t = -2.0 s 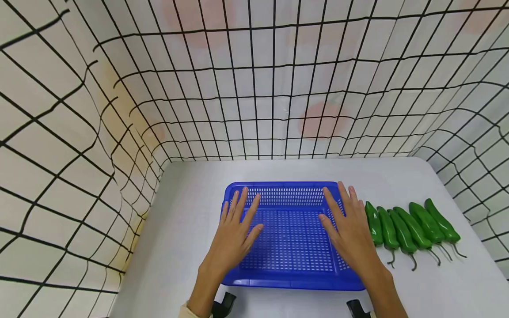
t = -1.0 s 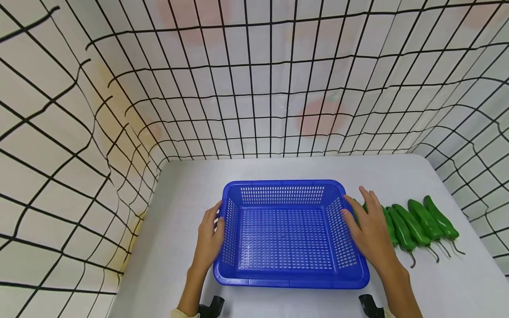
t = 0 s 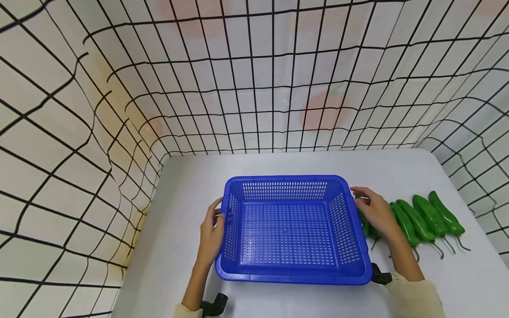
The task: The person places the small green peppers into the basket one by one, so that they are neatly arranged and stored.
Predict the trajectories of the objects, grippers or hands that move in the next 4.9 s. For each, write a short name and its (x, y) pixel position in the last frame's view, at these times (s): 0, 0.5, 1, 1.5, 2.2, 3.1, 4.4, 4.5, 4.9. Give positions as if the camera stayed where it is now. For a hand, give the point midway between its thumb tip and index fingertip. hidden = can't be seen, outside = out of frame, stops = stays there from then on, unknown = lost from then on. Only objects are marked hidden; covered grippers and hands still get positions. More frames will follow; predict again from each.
small green pepper: (363, 221) (363, 221) (361, 216) (360, 213) (359, 210) (363, 199) (353, 172) stops
right hand: (356, 193) (352, 195) (365, 195) (359, 199) (361, 197) (375, 181) (371, 151) stops

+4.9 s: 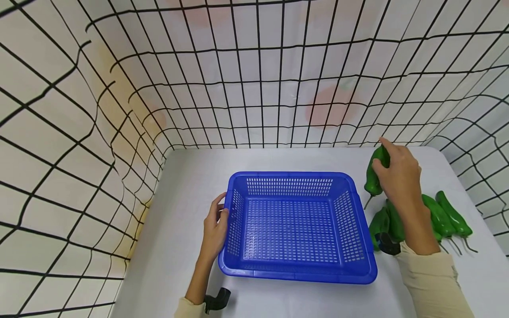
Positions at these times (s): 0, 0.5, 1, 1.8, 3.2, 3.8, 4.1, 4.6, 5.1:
small green pepper: (375, 171) (365, 172) (345, 175) (315, 187) (273, 206) (260, 211) (256, 216) (251, 218) (249, 217)
right hand: (382, 147) (369, 147) (349, 153) (317, 166) (270, 189) (258, 196) (253, 201) (247, 203) (248, 199)

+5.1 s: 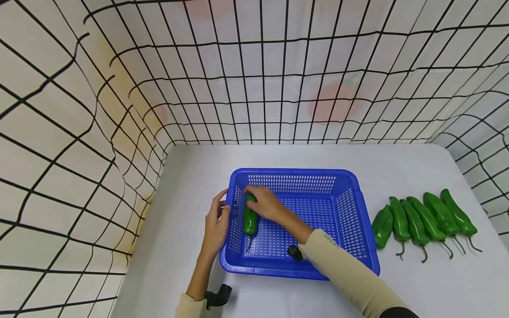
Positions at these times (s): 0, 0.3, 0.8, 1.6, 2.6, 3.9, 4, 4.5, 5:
small green pepper: (383, 226) (383, 226) (383, 226) (383, 226) (383, 226) (379, 226) (379, 226) (380, 226) (381, 213)
right hand: (249, 197) (251, 194) (265, 191) (335, 179) (390, 206) (382, 209) (382, 209) (382, 209) (385, 194)

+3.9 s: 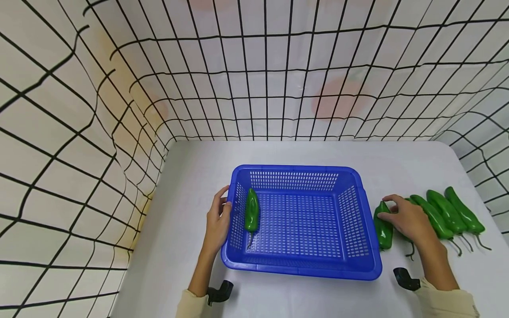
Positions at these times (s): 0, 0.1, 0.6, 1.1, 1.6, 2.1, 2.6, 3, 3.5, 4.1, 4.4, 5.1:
small green pepper: (383, 225) (383, 225) (384, 226) (385, 212) (384, 195) (385, 185) (380, 179) (368, 176) (345, 180) (328, 188) (322, 192) (308, 196)
right hand: (385, 207) (385, 207) (385, 207) (388, 192) (388, 175) (392, 164) (386, 157) (373, 154) (349, 160) (331, 169) (323, 173) (308, 177)

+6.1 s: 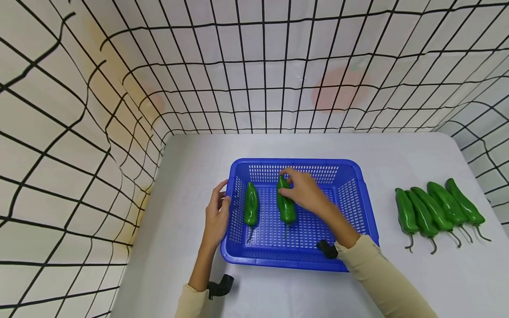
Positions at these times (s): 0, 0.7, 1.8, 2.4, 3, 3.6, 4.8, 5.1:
small green pepper: (285, 201) (272, 204) (264, 207) stops
right hand: (282, 183) (269, 187) (261, 184) (264, 182) (288, 174) (342, 159) (408, 186) (404, 190)

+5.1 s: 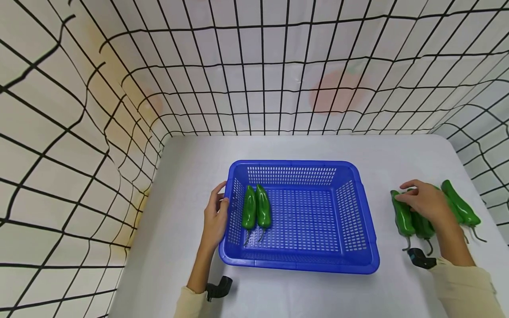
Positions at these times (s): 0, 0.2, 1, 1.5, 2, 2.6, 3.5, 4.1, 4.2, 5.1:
small green pepper: (402, 214) (402, 214) (400, 214) (399, 209) (399, 195) (376, 181) (328, 187) (303, 195) (301, 196) (281, 205)
right hand: (401, 191) (398, 194) (394, 194) (396, 189) (402, 176) (381, 160) (331, 170) (303, 178) (301, 180) (281, 189)

